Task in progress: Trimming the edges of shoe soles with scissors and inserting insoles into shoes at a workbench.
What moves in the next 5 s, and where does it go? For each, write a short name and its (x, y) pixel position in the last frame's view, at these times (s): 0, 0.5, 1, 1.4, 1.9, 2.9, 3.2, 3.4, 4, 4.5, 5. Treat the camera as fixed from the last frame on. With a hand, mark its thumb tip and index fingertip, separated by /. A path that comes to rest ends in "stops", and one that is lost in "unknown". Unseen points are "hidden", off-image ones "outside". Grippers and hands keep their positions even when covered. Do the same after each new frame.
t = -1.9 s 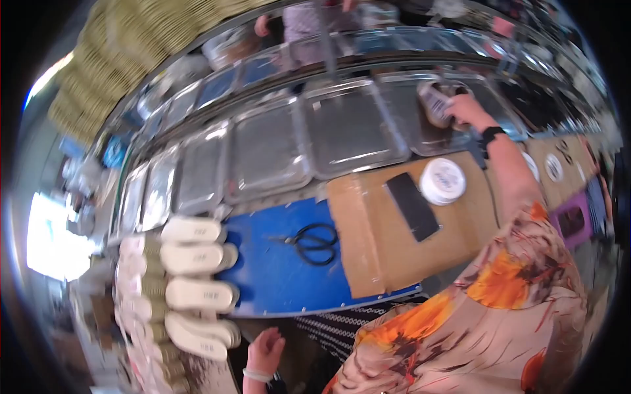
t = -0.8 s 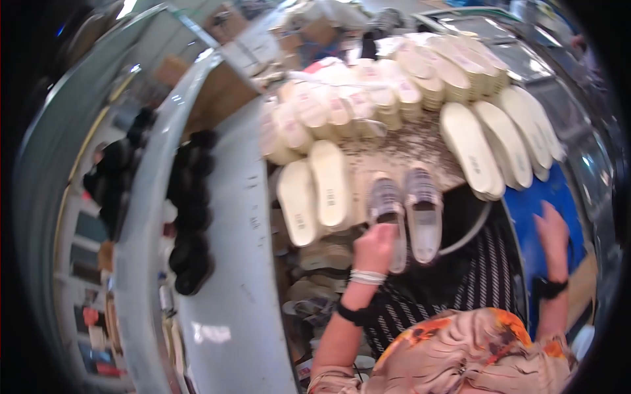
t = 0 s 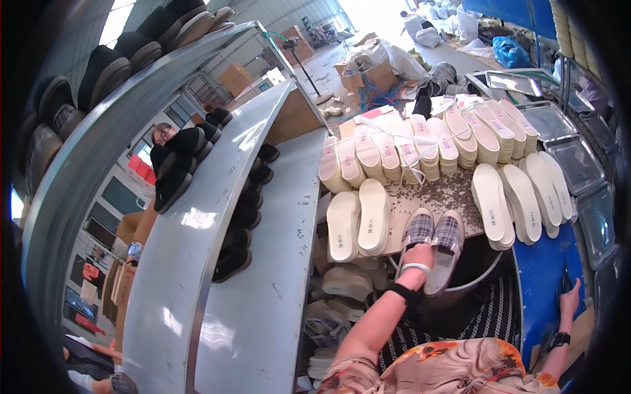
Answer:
pair of plaid slip-on shoes: (434, 246) (406, 272) (402, 278) (386, 270) (384, 263) (397, 263) (398, 264) (394, 265) (398, 266) (407, 267) (408, 271)
black-handled scissors: (566, 279) (496, 263) (479, 276) (480, 274) (471, 276) (462, 277) (467, 282) (480, 268) (477, 263) (469, 269) (466, 282)
left hand: (427, 249)/(425, 253) (392, 276)/(398, 267) (391, 285)/(394, 276) (377, 262)/(390, 261) (390, 263)/(407, 260) (385, 272)/(395, 269) (383, 281)/(393, 273) (387, 279)/(396, 270) (401, 279)/(406, 270) (386, 282)/(400, 278) (398, 278)/(412, 274)
right hand: (569, 297)/(578, 279) (482, 283)/(483, 258) (470, 301)/(473, 277) (472, 297)/(477, 278) (464, 298)/(469, 277) (461, 299)/(461, 281) (457, 305)/(459, 289) (471, 293)/(475, 273) (467, 288)/(469, 272) (467, 289)/(463, 268) (458, 305)/(459, 287)

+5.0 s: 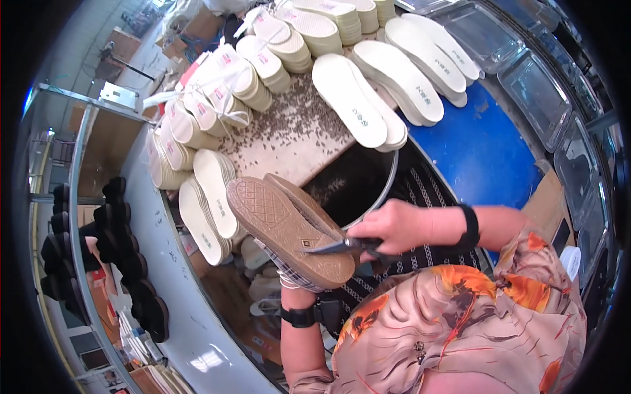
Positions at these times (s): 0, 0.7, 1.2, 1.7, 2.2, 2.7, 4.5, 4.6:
pair of plaid slip-on shoes: (292, 231) (289, 224) (295, 197) stops
black-handled scissors: (353, 244) (497, 163) stops
cream insole with pink label: hidden hidden (195, 103) (195, 103) (195, 103) (207, 77) (283, 274) (289, 260)
cream insole with pink label: (271, 28) (271, 28) (271, 28) (271, 28) (271, 28) (271, 26) (362, 218) (356, 211)
left hand: (283, 251)/(298, 233) (276, 225)/(287, 216) (288, 143)/(289, 132) (212, 91)/(204, 82) (230, 106)/(218, 101) (236, 95)/(225, 91) (279, 256)/(279, 250) (284, 244)/(280, 239)
right hand: (366, 259)/(355, 237) (496, 168)/(505, 154) (358, 124)/(344, 112) (260, 80)/(251, 69) (247, 90)/(244, 80) (293, 41)/(295, 39) (338, 218)/(331, 213) (331, 215)/(325, 209)

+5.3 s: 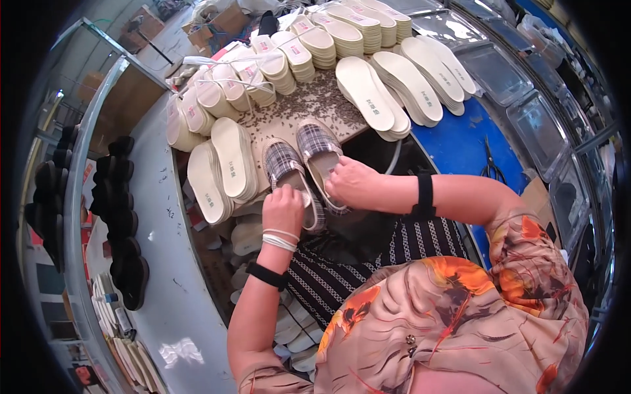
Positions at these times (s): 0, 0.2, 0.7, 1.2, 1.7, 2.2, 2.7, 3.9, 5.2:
pair of plaid slip-on shoes: (308, 172) (302, 176) (307, 176) (190, 386) hidden hidden hidden hidden hidden
black-handled scissors: (490, 164) (490, 164) (490, 164) (490, 164) (490, 164) (490, 164) (490, 164) (490, 164) (362, 181)
pair of black slip-on shoes: hidden hidden hidden hidden (595, 234) (581, 236) (581, 168) (331, 178) (298, 240)
left hand: (298, 203)/(296, 196) (312, 222)/(311, 212) (316, 178)/(309, 182) (184, 350)/(169, 338) (284, 217)/(284, 197) (390, 201)/(397, 186) (414, 168)/(417, 161) (320, 197)/(313, 201) (277, 257)/(276, 240)
right hand: (338, 195)/(336, 187) (342, 203)/(340, 197) (333, 192)/(328, 185) (377, 174)/(365, 163) (544, 198)/(543, 188) (578, 247)/(580, 253) (573, 195)/(575, 195) (411, 164)/(418, 162) (372, 201)/(362, 174)

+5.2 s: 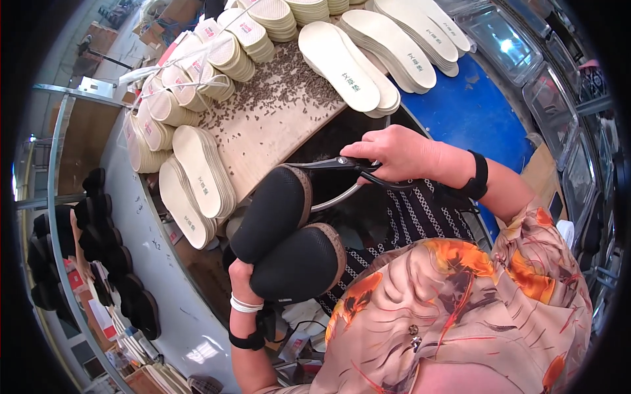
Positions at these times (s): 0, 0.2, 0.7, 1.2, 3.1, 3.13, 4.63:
black-handled scissors: (350, 164) (372, 176) (368, 191) (360, 184) (495, 133) stops
pair of black slip-on shoes: (288, 238) (278, 231) (241, 236) (234, 237) (290, 159) stops
cream insole with green lettering: (182, 204) (182, 204) (182, 204) hidden (176, 189) (177, 185) (265, 158)
cream insole with green lettering: (197, 170) (197, 170) (197, 170) hidden (197, 155) (198, 150) (304, 152)
left hand: (270, 261)/(264, 242) (265, 252)/(259, 235) (256, 271)/(258, 261) (276, 233)/(279, 225) (200, 220)/(198, 212) (198, 217)/(198, 211) (289, 193)/(252, 175)
right hand: (366, 183)/(348, 152) (384, 204)/(367, 170) (385, 212)/(373, 181) (373, 201)/(366, 169) (218, 190)/(218, 187) (218, 187)/(219, 184) (337, 171)/(334, 162)

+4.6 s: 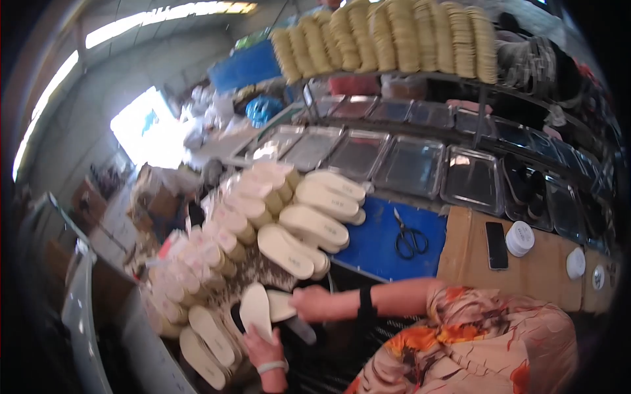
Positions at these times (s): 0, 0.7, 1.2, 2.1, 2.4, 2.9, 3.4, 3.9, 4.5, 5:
pair of black slip-on shoes: (279, 317) (279, 317) (274, 317) (276, 309) (276, 314) (168, 392) hidden hidden hidden hidden
cream insole with green lettering: (256, 313) (287, 350) (282, 349) hidden hidden hidden hidden hidden hidden hidden
cream insole with green lettering: (281, 305) (312, 330) (304, 328) (307, 322) (308, 320) hidden hidden hidden hidden hidden
pair of black slip-on shoes: (524, 189) (524, 189) (524, 189) (524, 189) (524, 189) (524, 189) (524, 189) (524, 189) (498, 174) (312, 242)
left hand: (278, 333)/(249, 325) (297, 338)/(292, 344) (273, 336)/(274, 338) (291, 337)/(289, 334) (291, 320)/(285, 324) outside unknown
right hand: (305, 311)/(303, 307) (315, 335)/(322, 331) (299, 327)/(302, 326) (315, 325)/(313, 322) (307, 309)/(303, 303) (329, 279)/(325, 273) (349, 285)/(348, 277) (506, 195)/(513, 174) (497, 174)/(502, 175) (335, 291)/(345, 279)

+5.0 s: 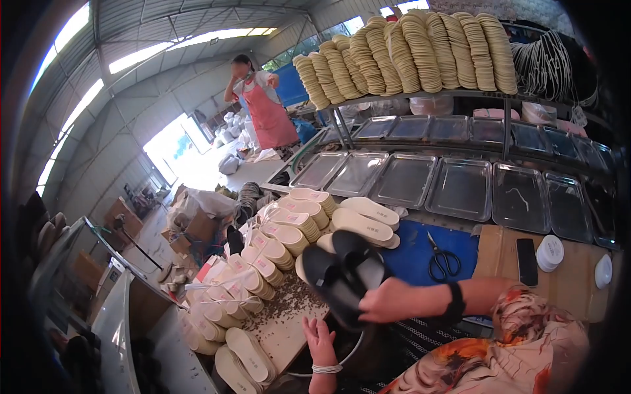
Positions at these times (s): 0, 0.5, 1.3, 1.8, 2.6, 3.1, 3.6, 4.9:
black-handled scissors: (440, 257) (440, 257) (439, 255) (418, 256) (334, 326) (346, 337) (341, 337) (459, 252)
pair of black slip-on shoes: (345, 276) (316, 343) (315, 340) (318, 344) (318, 389) (300, 383) (290, 383) (297, 361)
left hand: (328, 324)/(312, 320) (307, 363)/(298, 361) (328, 343)/(325, 355) (320, 354)/(319, 366) outside/(292, 391) outside/(283, 391) outside/(273, 391) (305, 374)/(309, 373)
right hand: (367, 319)/(377, 308) (380, 309)/(377, 296) (441, 267)/(448, 250) (420, 262)/(414, 256) (353, 334)/(334, 321) (367, 348)/(349, 332) (359, 345)/(345, 331) (460, 251)/(464, 240)

